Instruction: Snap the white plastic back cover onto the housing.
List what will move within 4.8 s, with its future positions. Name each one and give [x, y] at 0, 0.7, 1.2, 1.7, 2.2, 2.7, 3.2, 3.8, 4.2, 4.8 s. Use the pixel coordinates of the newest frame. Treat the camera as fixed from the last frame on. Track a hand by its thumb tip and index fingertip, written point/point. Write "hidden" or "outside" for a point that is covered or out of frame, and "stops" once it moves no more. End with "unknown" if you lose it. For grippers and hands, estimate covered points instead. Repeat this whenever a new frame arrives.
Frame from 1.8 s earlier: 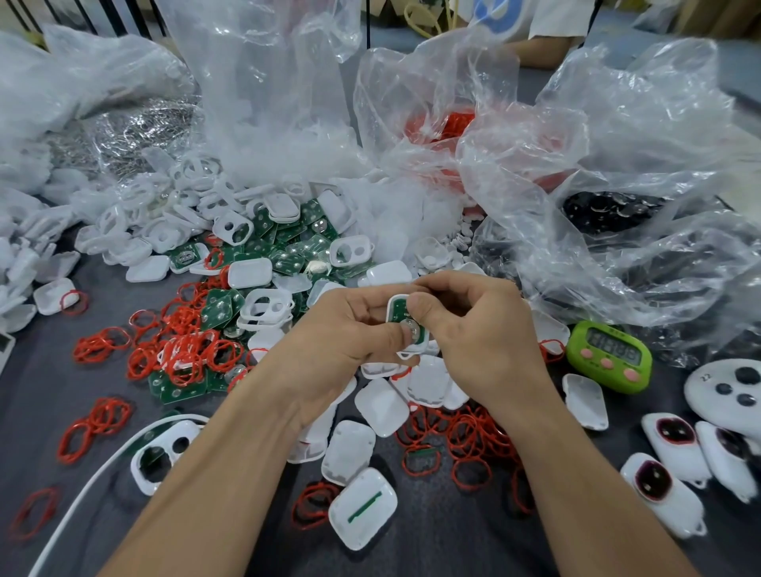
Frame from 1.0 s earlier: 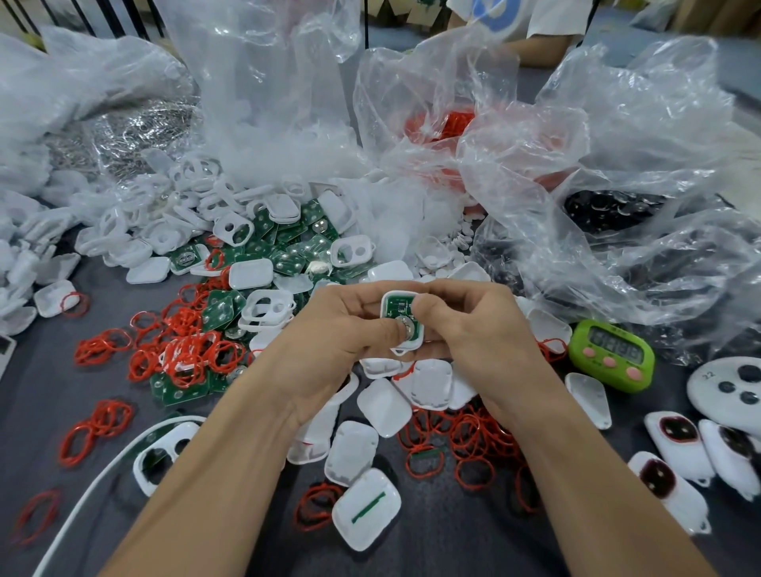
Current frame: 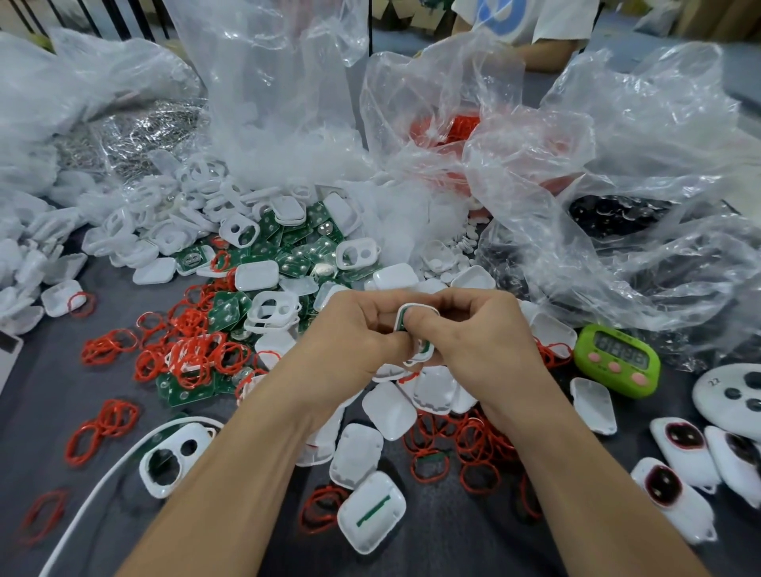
white housing with green circuit board: [415, 332] [414, 321] [413, 322] [386, 303] [388, 310] [390, 309] [395, 307] stops
white plastic back cover: [435, 389] [435, 389] [435, 389] [435, 389] [435, 389] [435, 389] [450, 342] [465, 295] [451, 315] [462, 300]
left hand: [409, 347]/[447, 305] [416, 336]/[440, 293] [414, 335]/[437, 297] [390, 313]/[410, 279] [395, 314]/[412, 286] [381, 279]/[412, 276] [382, 272]/[408, 269] [375, 263]/[416, 269] [372, 262]/[409, 268] [381, 269]/[417, 270]
right hand: [403, 314]/[401, 310] [421, 308]/[410, 298] [427, 311]/[409, 297] [476, 277]/[473, 268] [491, 292]/[481, 291] [451, 339]/[459, 329] [457, 311]/[449, 306] [473, 311]/[454, 278] [449, 307]/[438, 286] [462, 302]/[449, 286]

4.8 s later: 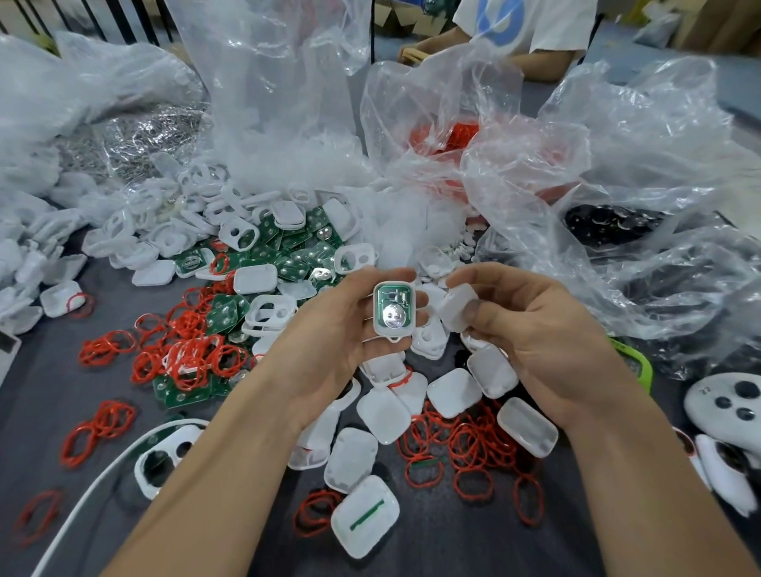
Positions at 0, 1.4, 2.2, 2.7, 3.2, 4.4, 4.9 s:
white housing with green circuit board: [394, 309] [410, 332] [408, 332] [407, 331] [398, 328] [409, 313] [404, 306]
white plastic back cover: [458, 307] [417, 332] [412, 329] [407, 329] [396, 326] [409, 311] [405, 304]
left hand: [378, 275]/[414, 277] [392, 283]/[434, 302] [407, 358]/[445, 308] [404, 363]/[441, 310] [406, 352]/[430, 312] [401, 313]/[413, 285] [419, 328]/[414, 264]
right hand: [458, 308]/[445, 293] [425, 312]/[413, 297] [415, 309]/[405, 296] [420, 313]/[411, 294] [409, 313]/[411, 302] [419, 304]/[412, 295] [421, 299]/[417, 301]

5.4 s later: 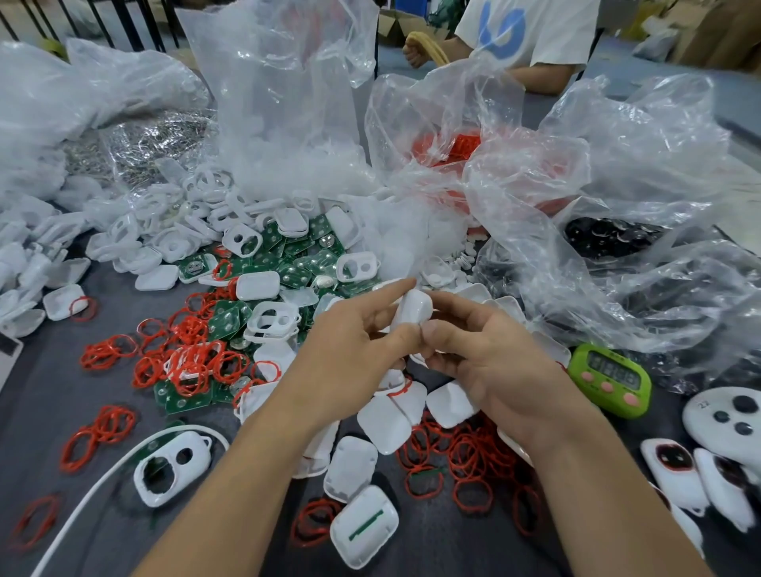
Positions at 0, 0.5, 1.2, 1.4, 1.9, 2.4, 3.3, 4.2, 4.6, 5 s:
left hand: [416, 326]/[415, 275] [419, 324]/[399, 296] [413, 327]/[399, 301] [411, 328]/[398, 300] [410, 335]/[400, 305] [413, 329]/[406, 299] [415, 328]/[416, 298] [418, 342]/[413, 298] [423, 322]/[432, 295] [413, 314]/[415, 295]
right hand: [417, 326]/[405, 303] [419, 333]/[414, 299] [413, 340]/[408, 300] [412, 341]/[407, 300] [413, 341]/[405, 302] [426, 319]/[412, 300] [422, 304]/[407, 299] [416, 339]/[407, 312] [431, 317]/[423, 300] [424, 319]/[416, 298]

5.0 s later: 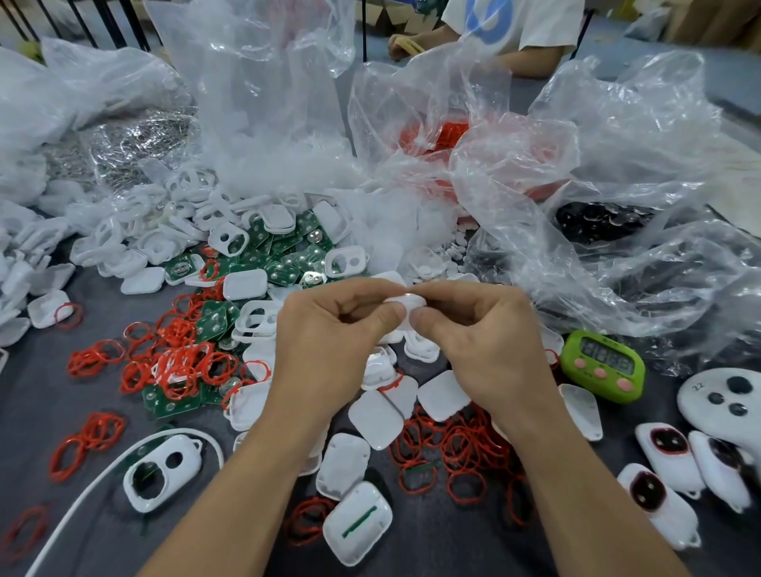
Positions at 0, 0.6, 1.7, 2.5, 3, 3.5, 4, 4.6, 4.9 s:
white housing with green circuit board: [404, 312] [405, 313] [406, 306] [405, 290] [398, 298] [388, 316] [414, 304] [404, 326] [408, 307]
white plastic back cover: [404, 309] [405, 310] [406, 305] [405, 287] [400, 298] [388, 315] [414, 303] [406, 326] [408, 307]
left hand: [402, 307]/[402, 287] [408, 311]/[408, 289] [400, 316]/[399, 286] [407, 303]/[393, 263] [396, 313]/[400, 261] [395, 311]/[391, 273] [405, 341]/[408, 275] [389, 368]/[403, 315] [398, 341]/[404, 290]
right hand: [413, 312]/[404, 290] [402, 310]/[402, 289] [406, 312]/[404, 287] [402, 303]/[406, 280] [395, 312]/[399, 287] [392, 345]/[385, 277] [420, 338]/[413, 273] [384, 351]/[389, 302] [410, 342]/[402, 282]

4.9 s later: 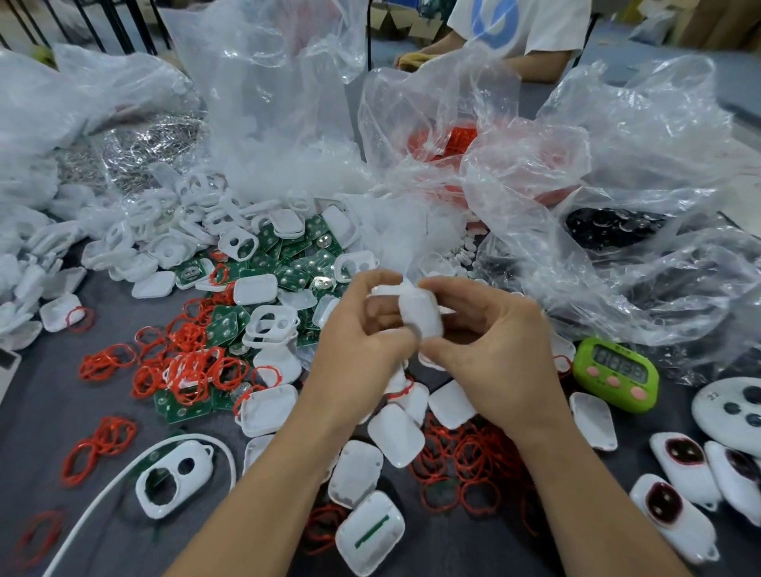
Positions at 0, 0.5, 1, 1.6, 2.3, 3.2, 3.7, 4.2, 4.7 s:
white housing with green circuit board: [420, 313] [412, 304] [422, 313] [417, 315] [417, 308] [415, 317] [408, 325] [418, 314] [403, 318]
white plastic back cover: [420, 313] [412, 303] [422, 312] [417, 315] [415, 308] hidden hidden [419, 302] [403, 309]
left hand: [411, 346]/[416, 295] [415, 311]/[416, 281] [418, 316]/[425, 293] [410, 322]/[409, 284] [415, 331]/[423, 290] [410, 318]/[410, 294] [414, 310]/[402, 312] [429, 315]/[429, 295] [414, 311]/[411, 306]
right hand: [422, 348]/[414, 287] [418, 310]/[420, 287] [421, 314]/[420, 290] [430, 302]/[422, 283] [411, 308]/[406, 284] [418, 341]/[404, 295] [418, 339]/[396, 301] [432, 327]/[406, 294] [423, 338]/[391, 311]

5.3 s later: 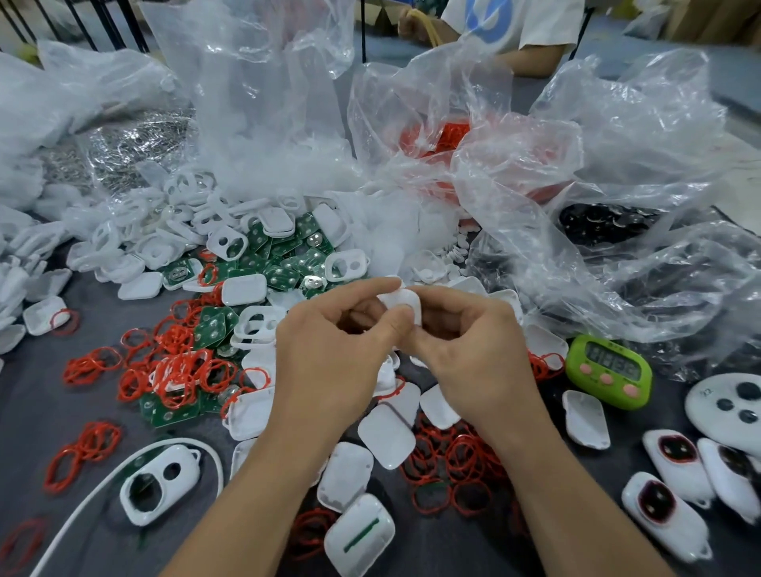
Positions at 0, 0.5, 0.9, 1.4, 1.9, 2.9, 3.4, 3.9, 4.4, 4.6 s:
white housing with green circuit board: [401, 308] [393, 312] [396, 322] [398, 325] [406, 312] [410, 322] [419, 317] [417, 327] [542, 366] [611, 429]
white plastic back cover: [402, 307] [393, 311] [397, 321] [399, 323] [406, 312] [409, 322] [419, 317] [416, 327] hidden hidden
left hand: [407, 306]/[401, 281] [402, 309]/[392, 285] [400, 325]/[401, 300] [405, 325]/[403, 296] [393, 337]/[404, 264] [418, 360]/[414, 296] [424, 353]/[425, 308] [434, 360]/[416, 323] [430, 345]/[402, 361] [448, 374]/[449, 371]
right hand: [384, 317]/[386, 292] [386, 313]/[378, 296] [384, 336]/[382, 316] [386, 332]/[383, 319] [407, 333]/[401, 295] [418, 321]/[398, 296] [422, 320]/[399, 298] [420, 327]/[405, 302] [547, 386]/[530, 352] [629, 425]/[567, 369]

